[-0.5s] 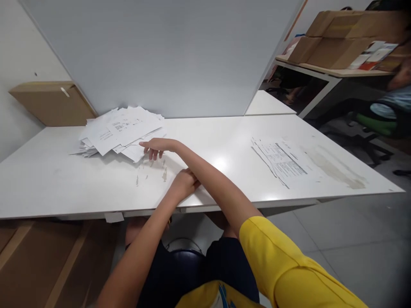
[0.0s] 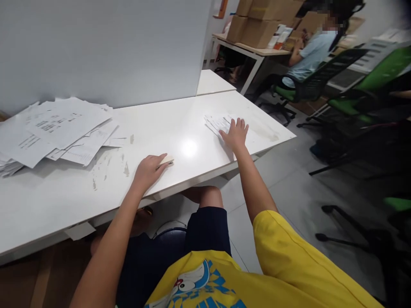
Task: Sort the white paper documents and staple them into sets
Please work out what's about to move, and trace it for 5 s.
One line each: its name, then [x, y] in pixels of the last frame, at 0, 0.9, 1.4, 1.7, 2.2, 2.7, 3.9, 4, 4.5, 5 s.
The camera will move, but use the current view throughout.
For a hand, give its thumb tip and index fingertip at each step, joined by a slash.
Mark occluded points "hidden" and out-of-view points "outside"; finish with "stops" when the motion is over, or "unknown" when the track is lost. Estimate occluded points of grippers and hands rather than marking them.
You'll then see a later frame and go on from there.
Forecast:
white sheets with printed tables: [223, 128] [226, 124] [231, 124] [231, 120] [232, 120] [235, 122] [238, 127] [237, 126] [232, 129] [228, 136]
right hand: [221, 128]/[232, 122] [234, 135]/[237, 131] [229, 135]/[238, 131] [230, 133]/[237, 130] [231, 133]/[237, 127] [243, 134]/[240, 139] [240, 141]/[244, 140] [241, 142]/[244, 141] [243, 144]/[241, 140] [230, 152]/[225, 147]

